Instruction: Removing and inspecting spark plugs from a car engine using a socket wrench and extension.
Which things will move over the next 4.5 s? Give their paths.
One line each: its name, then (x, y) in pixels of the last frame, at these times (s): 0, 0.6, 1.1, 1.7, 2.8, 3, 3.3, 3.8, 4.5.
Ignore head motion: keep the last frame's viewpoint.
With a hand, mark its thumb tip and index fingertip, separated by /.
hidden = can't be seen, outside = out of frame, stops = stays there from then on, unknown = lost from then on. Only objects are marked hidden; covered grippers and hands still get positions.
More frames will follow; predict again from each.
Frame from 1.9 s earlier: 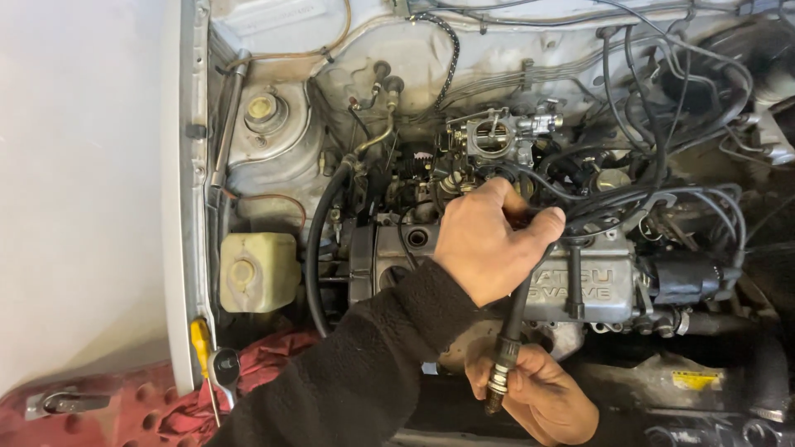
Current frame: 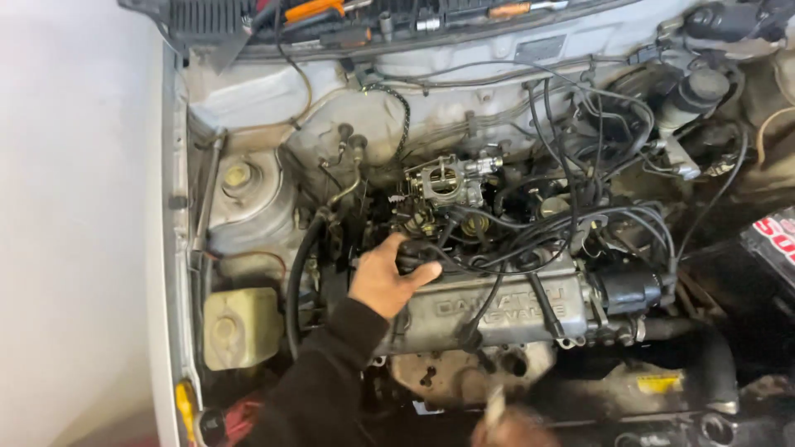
black spark plug lead with long boot: (429, 257) (439, 262) (432, 261) (440, 269) (445, 246) (442, 232) (470, 219) (460, 225) (464, 259)
spark plug with white ceramic top: (494, 407) (453, 230) (467, 201) (468, 198) (466, 196) (463, 198) (490, 234) (540, 301) (483, 372)
spark plug with white ceramic top: hidden hidden hidden hidden hidden hidden hidden (432, 346) (453, 380)
black spark plug lead with long boot: hidden hidden (441, 207) (440, 203) (439, 204) (440, 205) hidden hidden (430, 228)
left hand: (437, 266)/(413, 249) (423, 270)/(426, 244) (427, 263)/(419, 248) (432, 271)/(427, 256) (439, 252)/(432, 234) (437, 238)/(431, 218) (460, 223)/(463, 199) (468, 218)/(460, 220) (480, 234)/(462, 231)
right hand: (555, 422)/(520, 434) (453, 244)/(450, 226) (457, 209)/(473, 201) (455, 208)/(471, 200) (455, 208)/(468, 195) (456, 209)/(467, 195) (459, 211)/(468, 201) (520, 297)/(505, 310) (470, 375)/(447, 373)

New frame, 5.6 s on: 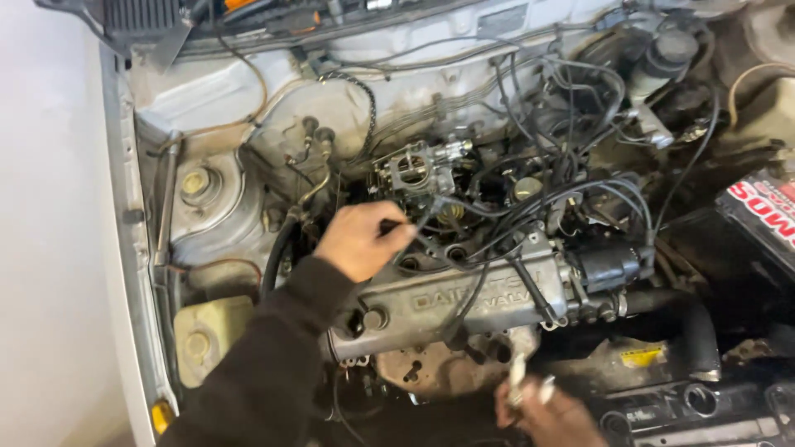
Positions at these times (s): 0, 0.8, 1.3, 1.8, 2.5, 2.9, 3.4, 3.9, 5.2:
black spark plug lead with long boot: (416, 238) (494, 213) (482, 230) (481, 246) (537, 178) (517, 200) (509, 235) (507, 228) (535, 176)
spark plug with white ceramic top: (545, 392) (538, 280) (541, 278) (537, 277) (576, 275) (547, 319) (534, 327) (543, 337) (545, 264)
spark plug with white ceramic top: (515, 382) (515, 267) (520, 264) (515, 263) (552, 260) (527, 318) (517, 325) (530, 331) (537, 252)
spark plug with white ceramic top: hidden hidden hidden hidden hidden (492, 311) (496, 341) (512, 353) (527, 246)
left hand: (408, 228)/(399, 223) (483, 215)/(484, 198) (473, 227)/(471, 214) (474, 245)/(477, 229) (528, 180)/(518, 167) (540, 173)/(524, 187) (531, 187)/(510, 190) (521, 195)/(501, 206) (514, 176)/(538, 173)
right hand: (540, 384)/(521, 384) (519, 274)/(508, 269) (525, 272)/(512, 264) (522, 270)/(511, 264) (561, 267)/(539, 263) (537, 316)/(511, 326) (515, 340)/(497, 335) (523, 343)/(503, 349) (528, 260)/(525, 255)

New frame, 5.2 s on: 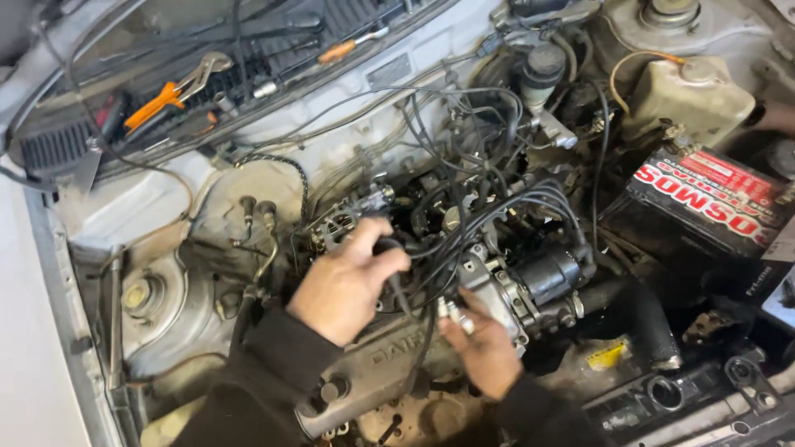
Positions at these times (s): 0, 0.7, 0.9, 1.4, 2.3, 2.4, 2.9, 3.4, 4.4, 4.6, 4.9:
black spark plug lead with long boot: (393, 267) (448, 292) (394, 276) (367, 299) (428, 298) (431, 298) (436, 308) (435, 305) (435, 316) (439, 304) (441, 301)
spark plug with white ceramic top: (465, 323) (437, 337) (429, 340) (426, 342) (427, 343) (427, 344) (429, 348) (428, 343) (431, 346) (428, 349) (424, 344)
spark plug with white ceramic top: (453, 313) (426, 326) (418, 330) (417, 330) hidden hidden hidden hidden hidden hidden hidden
spark plug with white ceramic top: (442, 310) (417, 325) (410, 330) (409, 330) hidden hidden hidden hidden hidden hidden hidden
left hand: (374, 273)/(393, 264) (431, 290)/(460, 277) (400, 293)/(400, 283) (376, 311)/(376, 306) (437, 288)/(439, 276) (435, 287)/(440, 275) (434, 296)/(438, 290) (438, 296)/(439, 289) (430, 308)/(436, 300) (448, 290)/(448, 281) (438, 297)/(437, 291)
right hand: (446, 325)/(445, 319) (414, 339)/(414, 322) (413, 341)/(413, 325) (409, 340)/(413, 326) (414, 345)/(415, 327) (415, 346)/(417, 327) (417, 349)/(413, 331) (418, 348)/(414, 330) (417, 344)/(419, 336) stops

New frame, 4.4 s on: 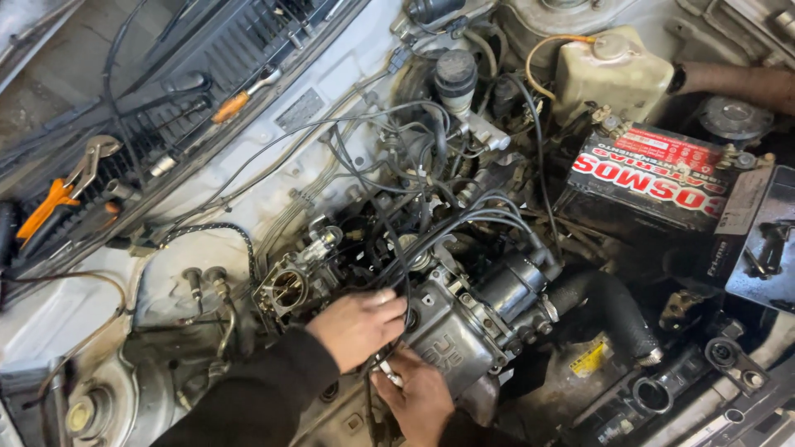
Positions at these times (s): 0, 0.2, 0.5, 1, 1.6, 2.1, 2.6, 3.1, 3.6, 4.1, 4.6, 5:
black spark plug lead with long boot: (390, 343) (391, 332) (399, 323) (400, 326) (394, 332) (401, 332) (399, 331) (400, 339) (358, 342) (400, 325) (398, 344) (396, 338)
left hand: (383, 335)/(390, 325) (398, 316)/(399, 304) (394, 320)/(393, 313) (394, 316)/(384, 307) (401, 305)/(380, 312) (400, 321)/(389, 317) (400, 319)/(387, 313) (402, 324)/(394, 312) (368, 315)/(352, 311) (402, 304)/(386, 299) (397, 331)/(392, 326) (391, 327)/(402, 312)

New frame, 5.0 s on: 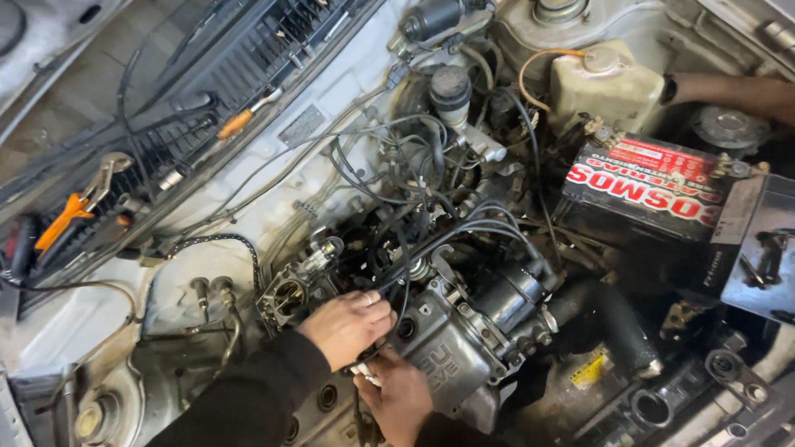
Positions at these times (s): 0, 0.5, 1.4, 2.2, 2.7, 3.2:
black spark plug lead with long boot: (376, 345) (386, 318) outside outside outside outside
spark plug with white ceramic top: (371, 376) (396, 380) (443, 387) outside outside outside
spark plug with white ceramic top: hidden hidden (429, 373) outside outside outside
spark plug with white ceramic top: hidden hidden (414, 371) outside outside outside
left hand: (374, 335)/(386, 320) (396, 316)/(379, 314) (232, 446)/outside outside outside unknown
right hand: (358, 380)/(361, 367) (372, 391)/(376, 375) (412, 390)/(411, 371) outside outside outside

